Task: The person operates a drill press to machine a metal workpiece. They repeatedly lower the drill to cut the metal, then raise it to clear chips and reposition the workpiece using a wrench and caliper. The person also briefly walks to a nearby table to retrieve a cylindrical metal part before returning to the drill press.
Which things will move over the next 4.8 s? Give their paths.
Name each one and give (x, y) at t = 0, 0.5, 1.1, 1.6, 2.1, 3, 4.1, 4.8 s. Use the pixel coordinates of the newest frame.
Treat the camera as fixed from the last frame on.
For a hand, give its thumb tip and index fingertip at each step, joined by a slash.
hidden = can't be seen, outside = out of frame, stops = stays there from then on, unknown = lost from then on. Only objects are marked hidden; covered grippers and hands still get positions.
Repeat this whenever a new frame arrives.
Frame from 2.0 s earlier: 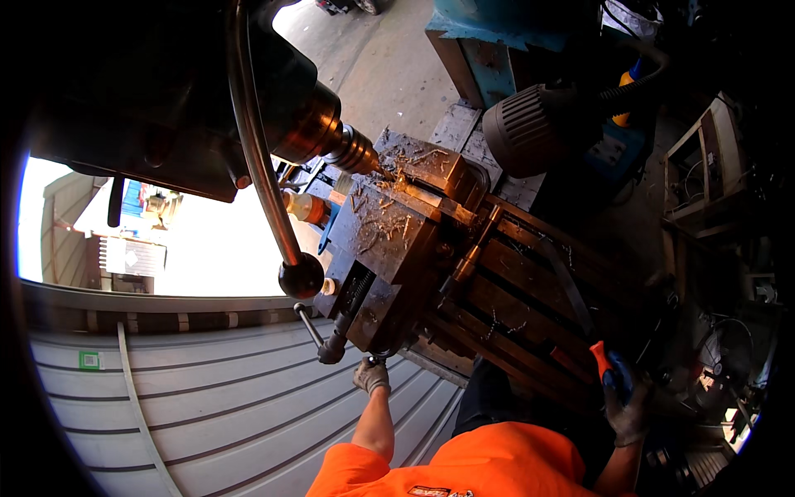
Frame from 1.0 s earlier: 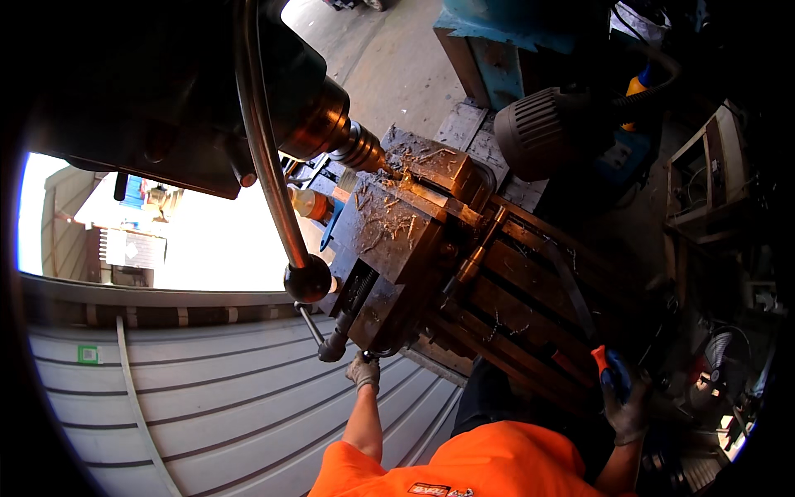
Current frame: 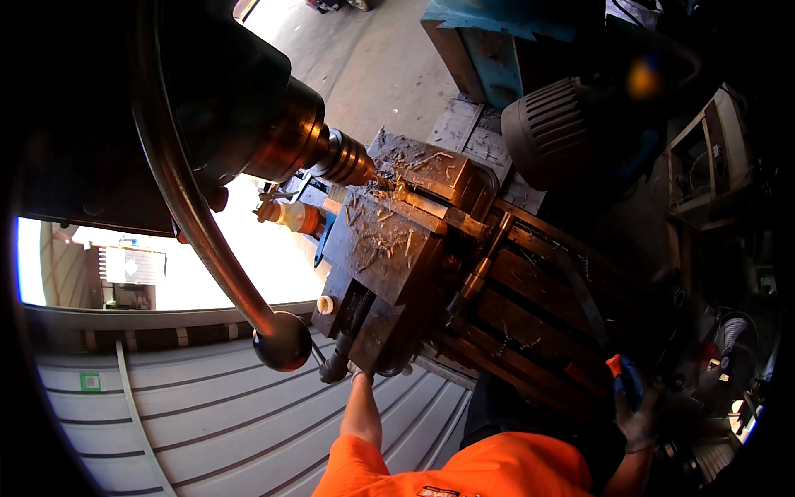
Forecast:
chrome feed lever with black ball knob: (189, 211) (189, 211) (189, 211) (189, 211) (189, 211) (189, 211) (189, 211) (256, 181)
cross-feed crank with black handle: hidden hidden hidden (381, 380) (383, 377) hidden (360, 371) (360, 371)
left hand: (376, 341)/(368, 338) (374, 343)/(366, 341) (378, 367)/(373, 368) (386, 379)/(382, 376) (393, 376)/(387, 379) (373, 354)/(361, 346) (411, 395)/(401, 381) (342, 392)/(252, 320)
right hand: (619, 384)/(627, 360) (616, 384)/(626, 355) (615, 383)/(624, 352) (614, 384)/(627, 352) (614, 383)/(625, 354) (612, 380)/(623, 350) (589, 384)/(596, 356) (581, 392)/(594, 365)

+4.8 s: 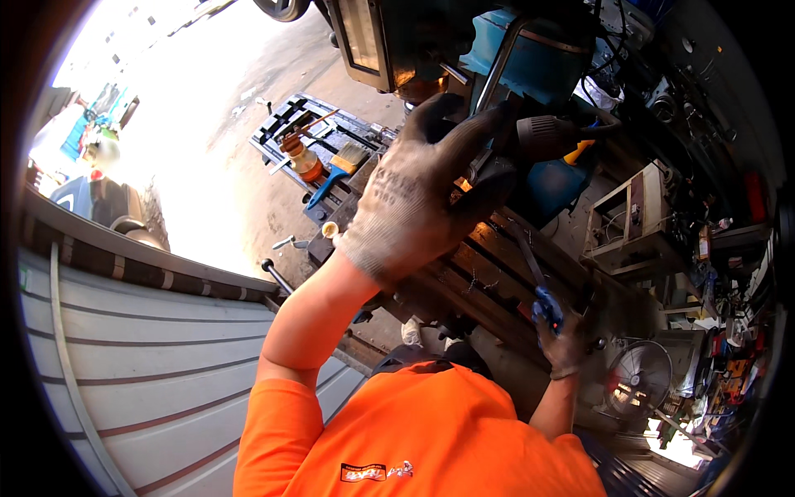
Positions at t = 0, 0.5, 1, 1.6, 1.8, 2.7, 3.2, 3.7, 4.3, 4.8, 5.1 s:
chrome feed lever with black ball knob: (488, 89) (407, 28) (430, 80) outside (411, 68) (421, 79) (366, 12) hidden hidden hidden hidden
metal table traverse handwheel: hidden hidden (619, 327) (619, 327) (619, 327) (619, 327) (619, 327) (596, 335) (590, 344) (602, 332) (593, 364)
left hand: (484, 184)/(486, 123) (458, 65)/(465, 26) (536, 141)/(540, 111) outside (537, 124)/(522, 109) (500, 144)/(496, 124) (409, 3)/outside unknown
right hand: (537, 309)/(543, 292) (545, 310)/(551, 293) (522, 306)/(527, 285) (521, 314)/(524, 296) (518, 313)/(521, 295) (515, 314)/(517, 296) (544, 310)/(548, 292) (595, 352)/(606, 335) (566, 350)/(570, 344) (601, 328)/(604, 328) (586, 374)/(584, 374)

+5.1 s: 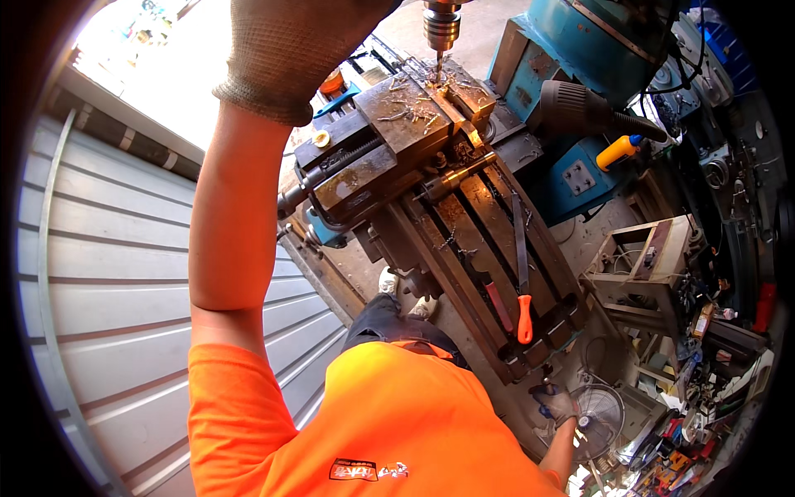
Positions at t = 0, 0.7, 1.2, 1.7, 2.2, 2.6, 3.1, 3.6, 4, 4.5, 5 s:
chrome feed lever with black ball knob: hidden hidden hidden hidden hidden (352, 2) hidden hidden hidden outside outside
metal table traverse handwheel: (548, 385) (547, 373) (548, 376) (541, 386) (549, 378) (553, 380) (561, 395) (553, 402) (556, 401) (553, 402) (545, 386)
left hand: outside outside outside outside outside outside (409, 8)/outside outside (372, 4)/outside (352, 42)/outside outside
right hand: (538, 392)/(536, 391) (510, 381)/(519, 381) (552, 359)/(559, 357) (531, 392)/(533, 390) (544, 363)/(551, 359) (555, 364)/(556, 363) (564, 390)/(574, 388) (532, 401)/(546, 399) (528, 406)/(542, 405) (550, 397)/(552, 396) (559, 379)/(555, 370)

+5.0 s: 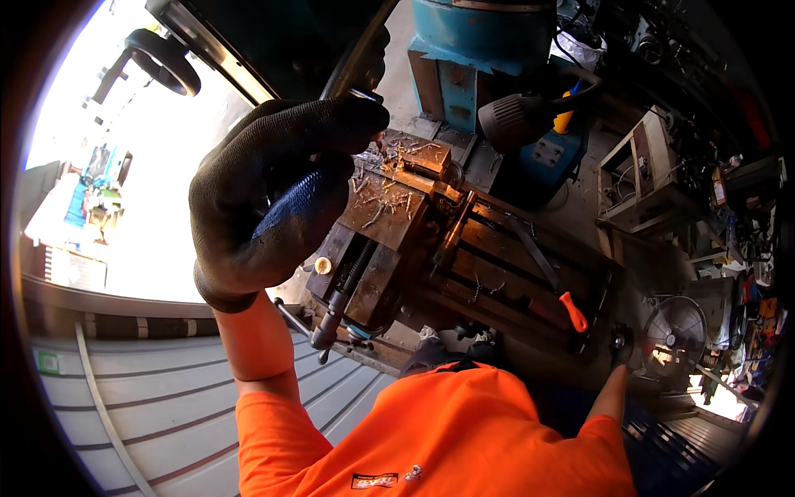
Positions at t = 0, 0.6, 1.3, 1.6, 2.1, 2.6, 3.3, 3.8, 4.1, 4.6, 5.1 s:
chrome feed lever with black ball knob: (340, 81) (349, 61) (349, 61) (351, 61) (357, 60) (325, 124) (371, 49) (387, 38) (387, 39) (364, 48) (374, 47)
metal table traverse handwheel: (620, 340) (616, 333) (616, 334) (617, 332) (620, 321) (615, 344) hidden hidden hidden hidden hidden
left hand: (313, 175)/(345, 105) (342, 157)/(348, 93) (340, 157)/(352, 93) (338, 145)/(355, 86) (344, 152)/(354, 89) (364, 139)/(335, 62) (455, 176)/(422, 91) (474, 196)/(434, 92) (478, 202)/(430, 86) (419, 164)/(411, 99) (438, 199)/(423, 111)
right hand: (629, 326)/(621, 321) (607, 319)/(610, 309) (606, 322)/(609, 313) (604, 325)/(607, 318) (599, 338)/(600, 331) (592, 344)/(593, 336) (598, 337)/(601, 329) (601, 339)/(604, 332) stops

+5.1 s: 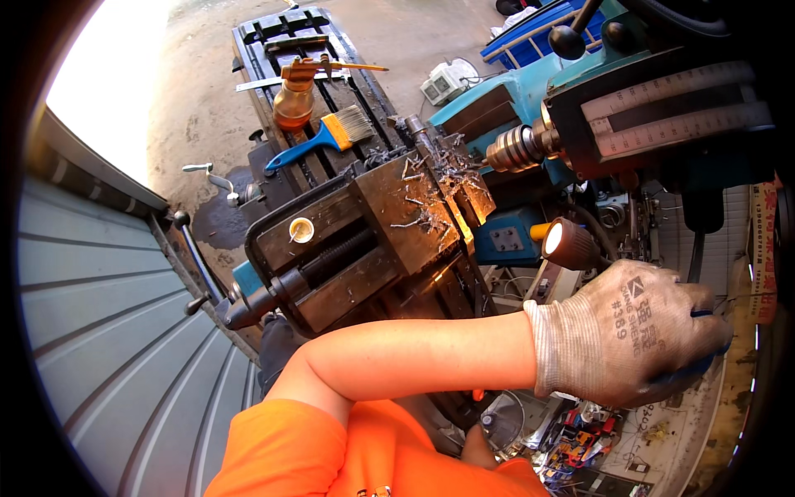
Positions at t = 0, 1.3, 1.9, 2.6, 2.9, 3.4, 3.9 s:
chrome feed lever with black ball knob: (696, 263) (699, 262) (699, 261) (674, 261) (661, 261) (666, 211) (654, 201)
left hand: (678, 379)/(693, 341) (681, 384)/(684, 353) (676, 386)/(683, 353) (658, 353)/(689, 322) (660, 275)/(683, 223) (645, 249)/(651, 217) (630, 241)/(636, 212)
right hand: (454, 402)/(458, 398) (450, 403)/(454, 400) (449, 404)/(454, 402) (449, 403)/(454, 400) (440, 404)/(446, 401) (437, 402)/(443, 401) (436, 403)/(438, 403)

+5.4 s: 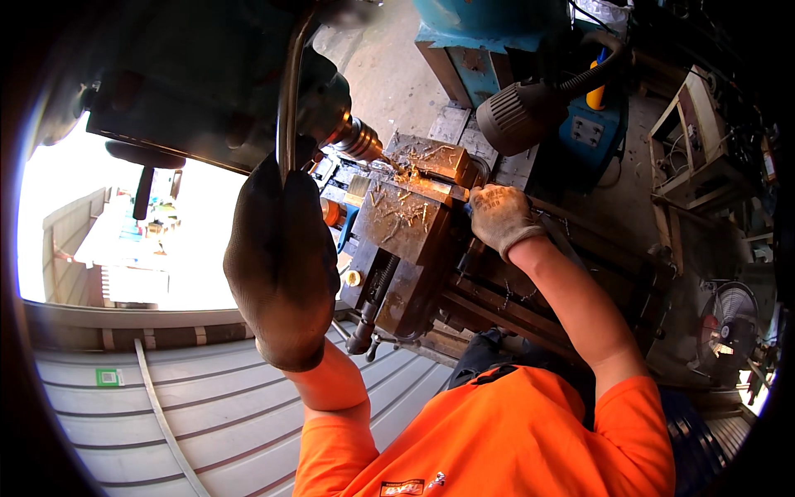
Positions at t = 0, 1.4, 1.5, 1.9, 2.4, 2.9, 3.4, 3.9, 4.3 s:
chrome feed lever with black ball knob: (287, 130) (277, 135) (277, 136) (277, 132) (264, 136) (270, 131) (306, 169) stops
steel vise handle with socket: (344, 334) (344, 334) (344, 334) (344, 334) (344, 334) (344, 334) (344, 334) (350, 315) (354, 351)
left hand: (300, 193)/(293, 154) (288, 206)/(272, 161) (291, 206)/(274, 160) (299, 202)/(282, 158) (288, 199)/(277, 155) (293, 179)/(284, 141) (266, 308)/(263, 287) (323, 306)/(332, 303) (314, 355)/(321, 359)
right hand: (477, 205)/(474, 205) (476, 211)/(477, 205) (476, 211)/(477, 205) (473, 211)/(476, 204) (478, 211)/(479, 206) (474, 202)/(477, 206) (485, 200)/(485, 199) (488, 196)/(490, 189) (491, 195)/(495, 182)

